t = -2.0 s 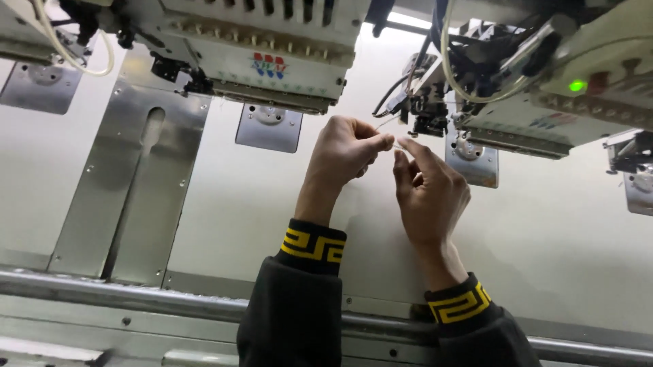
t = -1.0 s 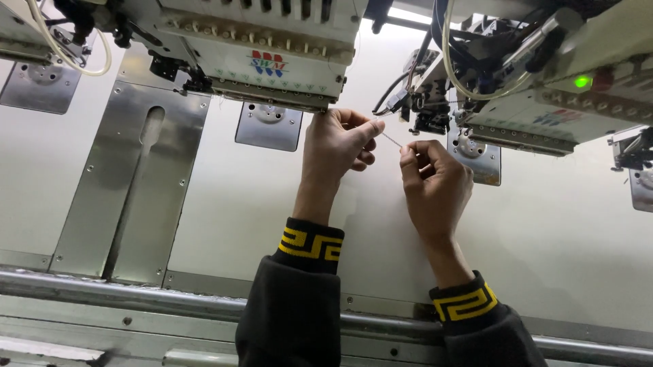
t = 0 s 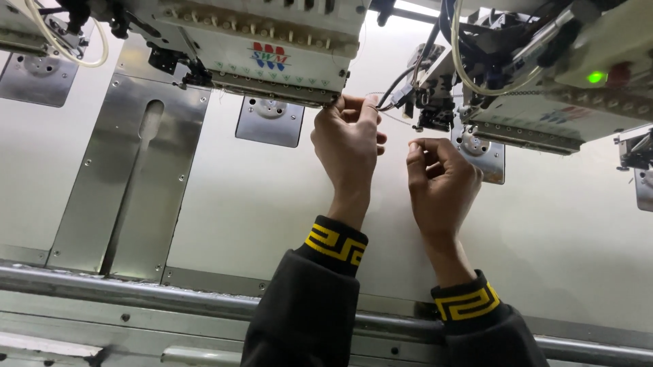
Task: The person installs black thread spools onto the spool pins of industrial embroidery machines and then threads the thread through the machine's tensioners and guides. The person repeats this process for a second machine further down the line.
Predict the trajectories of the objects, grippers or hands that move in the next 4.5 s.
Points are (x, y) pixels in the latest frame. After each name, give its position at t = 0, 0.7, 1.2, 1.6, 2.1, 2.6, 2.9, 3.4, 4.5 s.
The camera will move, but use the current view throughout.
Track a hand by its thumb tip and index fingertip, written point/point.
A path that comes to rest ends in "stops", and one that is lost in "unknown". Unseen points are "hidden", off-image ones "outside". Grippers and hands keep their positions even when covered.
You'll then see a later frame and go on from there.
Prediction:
left hand: (372, 98)/(374, 108) (374, 95)/(375, 107) (378, 96)/(376, 103) (380, 96)/(378, 104) (378, 97)/(378, 105) (377, 101)/(380, 105) (379, 104)/(385, 104) (377, 104)/(386, 105) (391, 109)/(395, 107)
right hand: (419, 147)/(410, 147) (419, 152)/(411, 128) stops

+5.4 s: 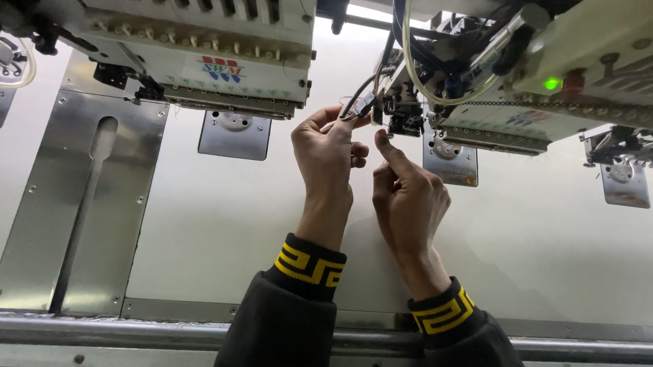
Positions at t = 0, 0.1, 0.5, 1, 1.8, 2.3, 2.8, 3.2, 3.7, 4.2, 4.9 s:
thin thread: (351, 114) (351, 114) (355, 115) (360, 118) (362, 118) (366, 121) stops
left hand: (353, 108)/(359, 112) (354, 111)/(360, 112) (362, 116)/(363, 116) (361, 122)/(366, 118) (357, 128)/(370, 120) (359, 132)/(371, 123) (359, 140)/(370, 119) (354, 143)/(370, 119) (351, 137)/(367, 118) stops

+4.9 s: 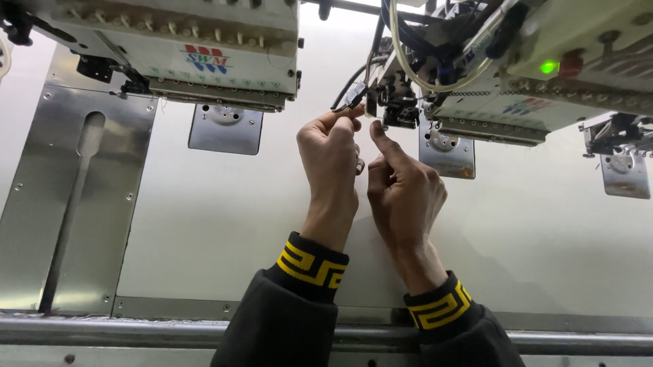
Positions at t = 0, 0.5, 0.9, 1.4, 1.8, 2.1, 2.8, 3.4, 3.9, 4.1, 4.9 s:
left hand: (348, 129)/(366, 110) (350, 129)/(368, 112) (351, 128)/(368, 112) (354, 130)/(366, 115) (357, 131)/(369, 115) (361, 133)/(374, 116) (356, 133)/(369, 112) (352, 129)/(366, 109) (355, 130)/(369, 110) stops
right hand: (385, 159)/(372, 127) (385, 160)/(377, 127) (385, 159)/(375, 127) (384, 156)/(374, 127) (382, 154)/(371, 127) (381, 154)/(373, 125) (383, 156)/(374, 126) (394, 158)/(389, 124) (398, 153)/(400, 122) (394, 154)/(396, 122) (403, 154)/(399, 125)

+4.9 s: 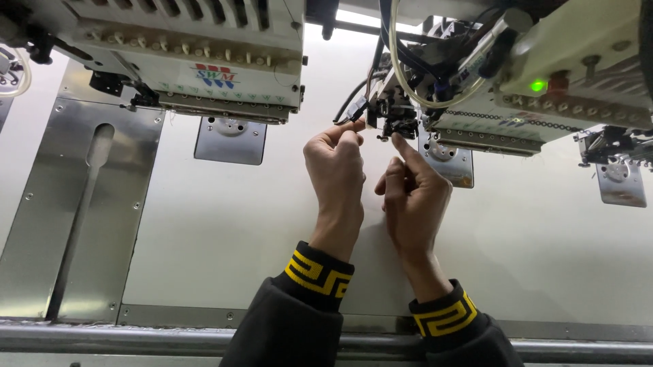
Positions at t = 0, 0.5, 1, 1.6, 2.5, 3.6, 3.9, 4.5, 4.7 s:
right hand: (398, 162)/(394, 134) (389, 162)/(386, 125) (394, 161)/(393, 131) (388, 161)/(395, 131) (385, 161)/(388, 126) (380, 161)/(386, 127) (399, 162)/(399, 136) (427, 155)/(413, 138) (429, 155)/(416, 136)

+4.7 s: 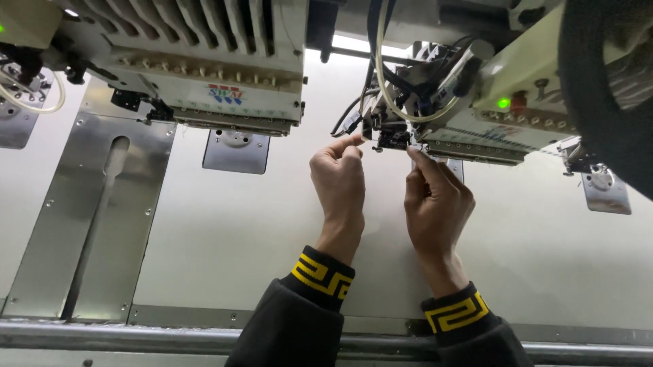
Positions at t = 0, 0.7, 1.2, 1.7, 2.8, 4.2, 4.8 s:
left hand: (355, 157)/(365, 137) (357, 158)/(366, 138) (358, 160)/(368, 139) (364, 162)/(364, 139) outside/(505, 332) outside outside
right hand: (422, 167)/(409, 150) (422, 170)/(410, 151) (421, 172)/(407, 165) (412, 184)/(402, 177) outside outside outside

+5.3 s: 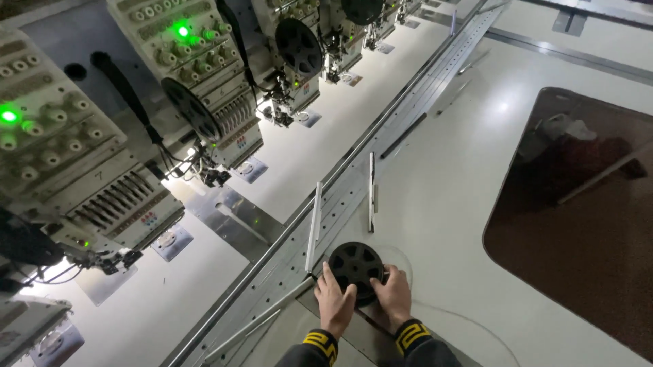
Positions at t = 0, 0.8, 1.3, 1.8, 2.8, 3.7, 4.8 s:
black plastic spool: (355, 269) (372, 304) outside outside outside hidden hidden
left hand: (351, 287)/(324, 264) (337, 335)/(326, 301) outside outside outside unknown
right hand: (372, 278)/(383, 267) (390, 335)/(403, 311) outside outside outside unknown

